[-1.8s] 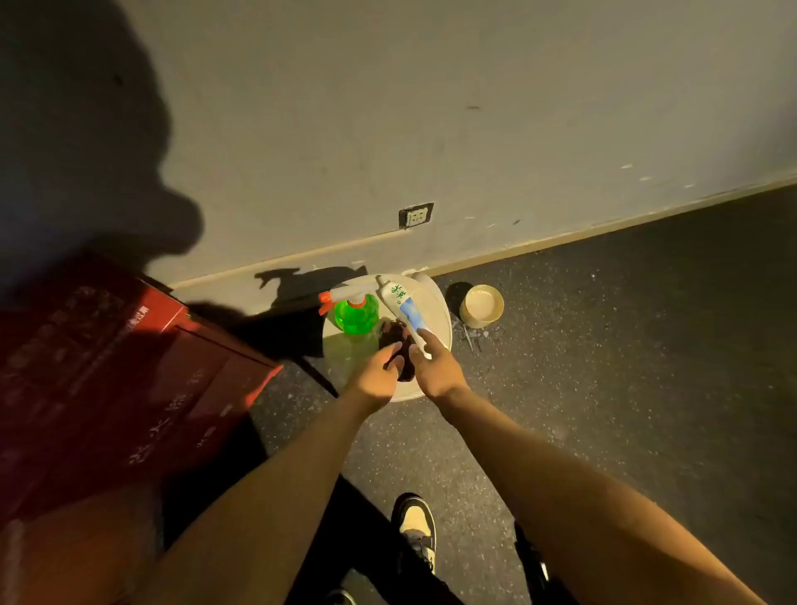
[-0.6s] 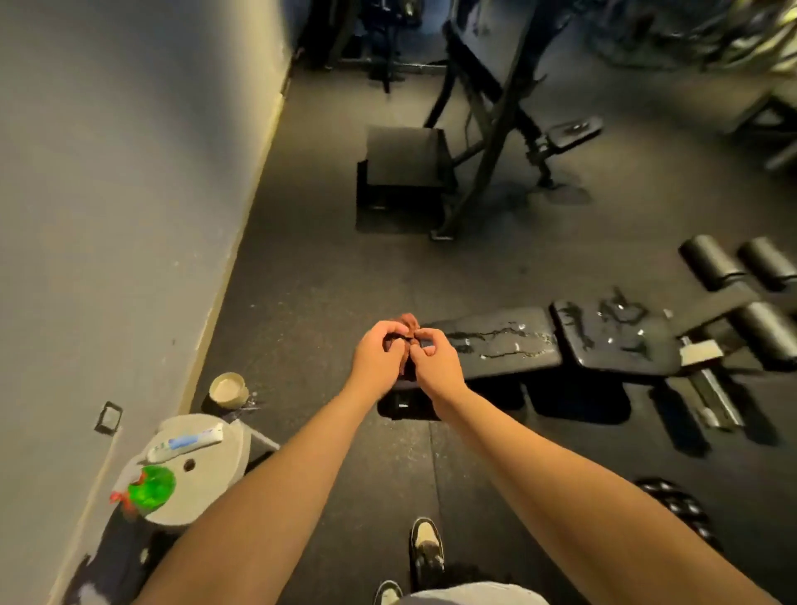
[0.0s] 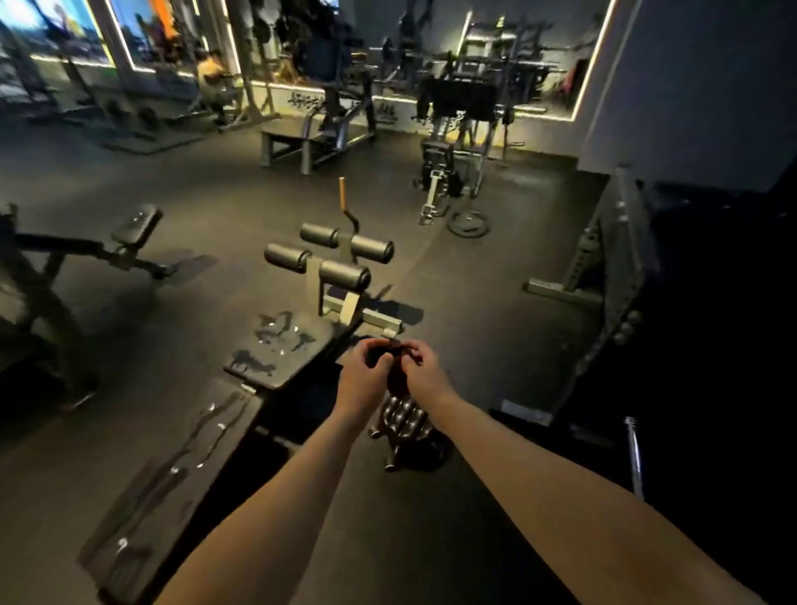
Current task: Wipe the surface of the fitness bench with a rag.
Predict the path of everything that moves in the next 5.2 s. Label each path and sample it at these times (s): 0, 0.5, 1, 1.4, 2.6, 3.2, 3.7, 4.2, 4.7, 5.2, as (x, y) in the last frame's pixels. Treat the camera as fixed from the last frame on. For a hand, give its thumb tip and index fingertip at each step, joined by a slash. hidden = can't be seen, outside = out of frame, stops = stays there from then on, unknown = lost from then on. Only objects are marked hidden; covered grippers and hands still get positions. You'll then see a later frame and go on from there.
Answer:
dark reddish-brown rag: (394, 364) (593, 319) (719, 302) outside (758, 191) (689, 190) (664, 185) (654, 179) stops
left hand: (391, 355)/(392, 344) (595, 310)/(597, 295) (717, 300)/(717, 290) outside (757, 192)/(757, 182) (687, 197)/(676, 195) (665, 187)/(657, 182) (658, 182)/(648, 181) stops
right hand: (401, 358)/(394, 346) (600, 312)/(593, 298) (736, 299)/(727, 287) outside (762, 191)/(754, 182) (697, 196)/(685, 193) (672, 186)/(662, 184) (659, 182)/(651, 182) stops

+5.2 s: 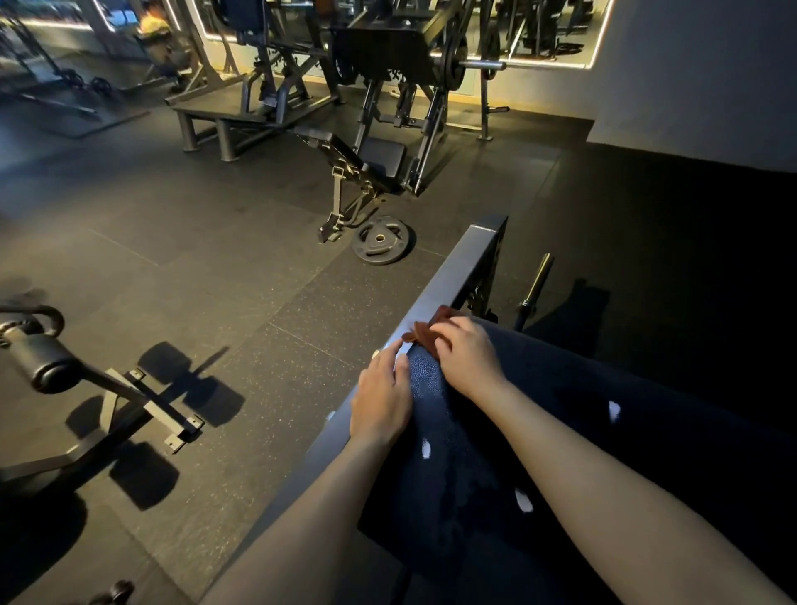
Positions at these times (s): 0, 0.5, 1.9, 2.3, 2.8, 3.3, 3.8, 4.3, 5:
dark reddish-brown rag: (432, 329) (431, 329) (430, 311) (398, 349) (374, 387) (342, 429) (337, 460) (380, 464) (388, 430)
left hand: (400, 354)/(399, 338) (399, 352)/(407, 337) (435, 325)/(441, 314) (407, 364)/(412, 347) (386, 399)/(390, 382) (356, 444)/(360, 424) (355, 482)/(353, 458) (390, 484)/(393, 443) (373, 460)/(373, 428)
right hand: (441, 339)/(434, 327) (438, 334)/(435, 320) (437, 337)/(435, 327) (418, 365)/(411, 350) (411, 392)/(409, 373) (394, 429)/(389, 406) (392, 481)/(382, 453) (399, 472)/(381, 446) (399, 457)/(391, 435)

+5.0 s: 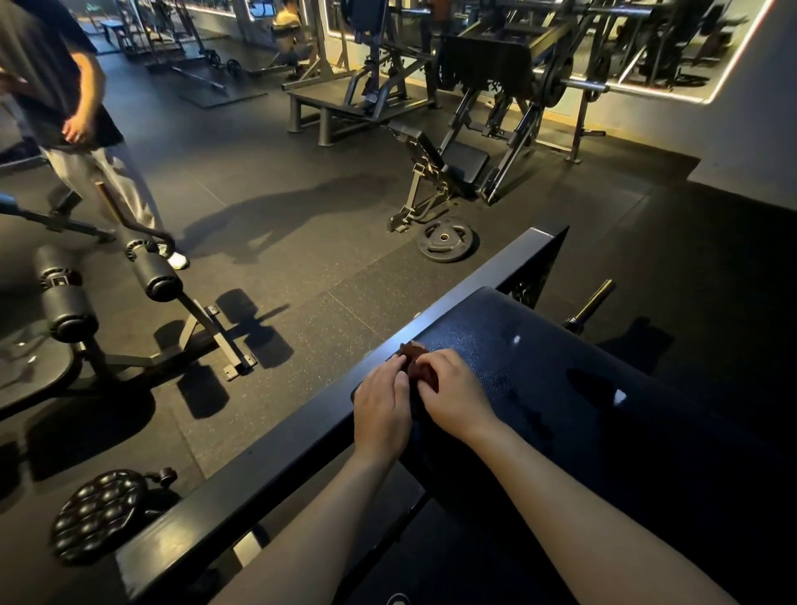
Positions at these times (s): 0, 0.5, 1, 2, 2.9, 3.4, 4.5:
dark reddish-brown rag: (416, 361) (414, 351) (424, 358) (434, 360) (463, 369) (457, 376) (505, 379)
left hand: (399, 373)/(403, 357) (404, 370)/(406, 353) (405, 372)/(408, 356) (404, 375)/(410, 361) (410, 414)/(406, 385) (406, 420)/(404, 390) (452, 418)/(449, 393)
right hand: (419, 383)/(417, 366) (423, 368)/(416, 360) (432, 375)/(427, 364) (440, 378)/(433, 366) (476, 368)/(473, 351) (469, 378)/(465, 361) (508, 393)/(512, 370)

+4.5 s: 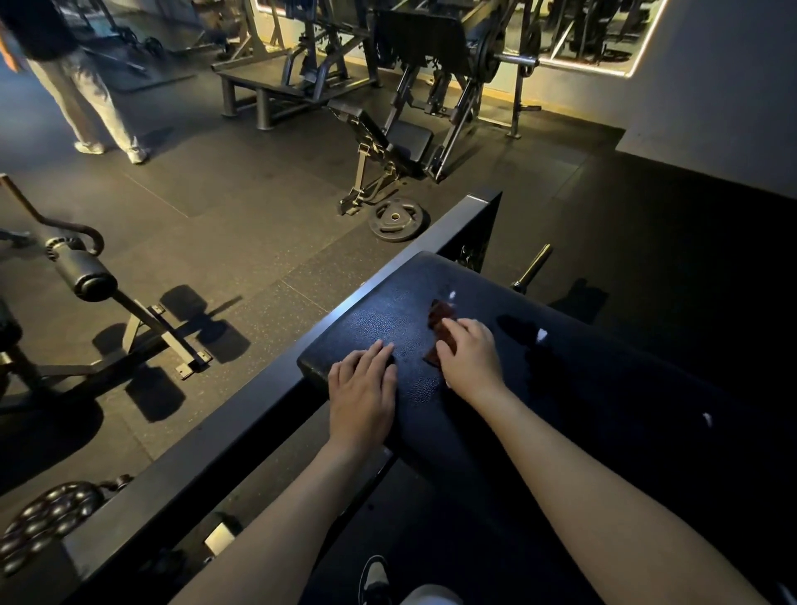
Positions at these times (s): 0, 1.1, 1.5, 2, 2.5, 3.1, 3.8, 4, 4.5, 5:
dark reddish-brown rag: (441, 329) (454, 300) (513, 298) (485, 276) (463, 265) (477, 270) (429, 276) (440, 281) (451, 268) (438, 272)
left hand: (391, 367)/(389, 347) (406, 318)/(412, 304) (434, 311)/(436, 297) (426, 303)/(422, 292) (424, 300)/(416, 286) (424, 295)/(416, 287) (422, 290)/(417, 283) (417, 291)/(415, 278) (419, 290)/(417, 281) (410, 290)/(409, 282)
right hand: (443, 342)/(447, 321) (445, 319)/(440, 307) (509, 317)/(512, 301) (485, 289)/(486, 275) (474, 277)/(466, 267) (478, 281)/(472, 268) (426, 303)/(417, 292) (466, 273)/(462, 252) (452, 284)/(447, 274) (443, 296)/(439, 282)

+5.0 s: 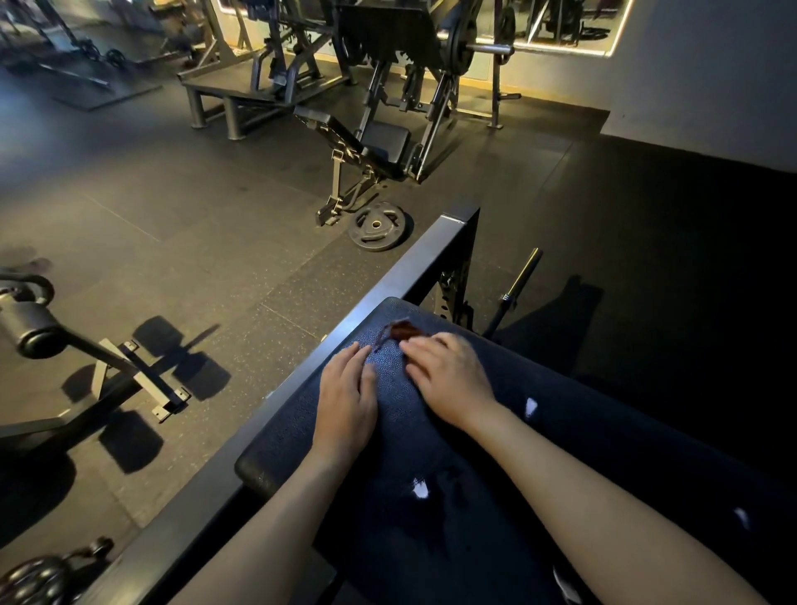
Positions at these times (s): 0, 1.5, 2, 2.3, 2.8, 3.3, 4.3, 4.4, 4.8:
dark reddish-brown rag: (403, 333) (435, 309) (412, 318) (438, 299) (363, 352) (298, 392) (245, 486) (235, 488) (245, 510)
left hand: (368, 364)/(368, 349) (362, 352)/(362, 344) (365, 354)/(366, 345) (365, 352)/(366, 342) (312, 410)/(320, 392) (266, 463)/(272, 435) (240, 492)/(238, 459) (250, 501)/(247, 469) (257, 514)/(249, 479)
right hand: (410, 363)/(405, 343) (413, 327)/(410, 318) (389, 345)/(387, 336) (417, 323)/(419, 311) (356, 382)/(354, 361) (293, 426)/(293, 407) (299, 509)/(294, 474) (303, 514)/(298, 482) (314, 532)/(306, 501)

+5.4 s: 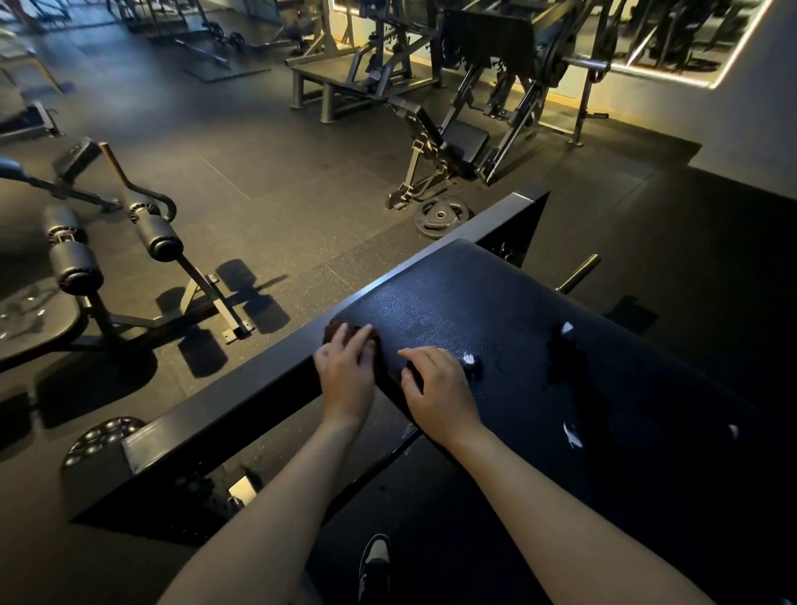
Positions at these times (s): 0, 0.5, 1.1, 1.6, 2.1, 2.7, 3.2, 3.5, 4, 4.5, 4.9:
dark reddish-brown rag: (349, 337) (387, 352) (414, 373) (450, 363) (423, 334) (406, 313) (385, 323) (399, 345) (384, 335) (415, 355) (431, 371)
left hand: (367, 344)/(366, 327) (423, 387)/(427, 364) (443, 414)/(444, 391) (466, 397)/(470, 380) (428, 363)/(431, 350) (407, 331)/(407, 319) (380, 340)/(379, 321) (409, 376)/(412, 354) (387, 364)/(388, 342) (417, 377)/(412, 356) (427, 385)/(423, 365)
right hand: (407, 370)/(402, 354) (437, 377)/(429, 371) (462, 410)/(457, 393) (484, 398)/(479, 380) (452, 377)/(448, 367) (434, 378)/(432, 363) (421, 380)/(419, 369) (424, 378)/(422, 364) (422, 382)/(421, 370) (446, 402)/(443, 393) (478, 414)/(471, 398)

